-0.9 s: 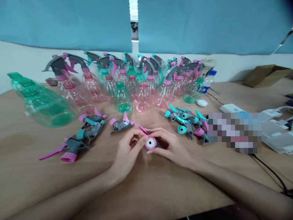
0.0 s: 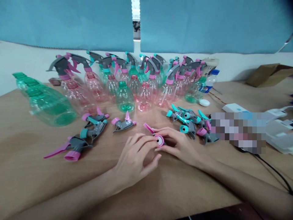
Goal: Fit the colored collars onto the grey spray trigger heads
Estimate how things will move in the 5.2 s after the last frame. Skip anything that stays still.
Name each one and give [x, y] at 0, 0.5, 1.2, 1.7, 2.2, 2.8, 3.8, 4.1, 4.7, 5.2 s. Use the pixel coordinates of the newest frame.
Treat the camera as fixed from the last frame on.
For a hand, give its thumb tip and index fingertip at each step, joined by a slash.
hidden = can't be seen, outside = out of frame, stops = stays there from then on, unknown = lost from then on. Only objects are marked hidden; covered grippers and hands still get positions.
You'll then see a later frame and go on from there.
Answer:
grey spray head with pink collar: [161, 140] [161, 139] [160, 141] [159, 141] [159, 142] [159, 141] [197, 106] [197, 128] stops
grey spray head with pink collar: [124, 124] [124, 124] [124, 124] [124, 124] [124, 124] [124, 124] [125, 124] [129, 126] [148, 135] [156, 142]
left hand: [157, 155]/[160, 147] [158, 155]/[160, 146] [157, 154]/[161, 149] [158, 153]/[161, 146] [154, 148]/[158, 145] [154, 148]/[159, 145] [133, 126]/[127, 114] [134, 127]/[129, 121] [137, 142]/[148, 130] [144, 141]/[147, 140]
right hand: [158, 148]/[155, 139] [158, 147]/[154, 138] [156, 149]/[152, 140] [156, 148]/[152, 139] [155, 151]/[152, 140] [156, 149]/[153, 141] [192, 106]/[196, 99] [181, 113]/[196, 98] [159, 139]/[159, 133] [153, 153]/[146, 137]

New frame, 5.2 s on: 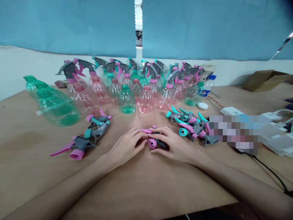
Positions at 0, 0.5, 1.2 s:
grey spray head with pink collar: [157, 141] [160, 136] [158, 140]
left hand: [146, 141]/[148, 140] [149, 146]/[153, 138] [151, 146]/[156, 141]
right hand: [154, 153]/[147, 137] [157, 142]/[157, 132] [156, 148]/[153, 139]

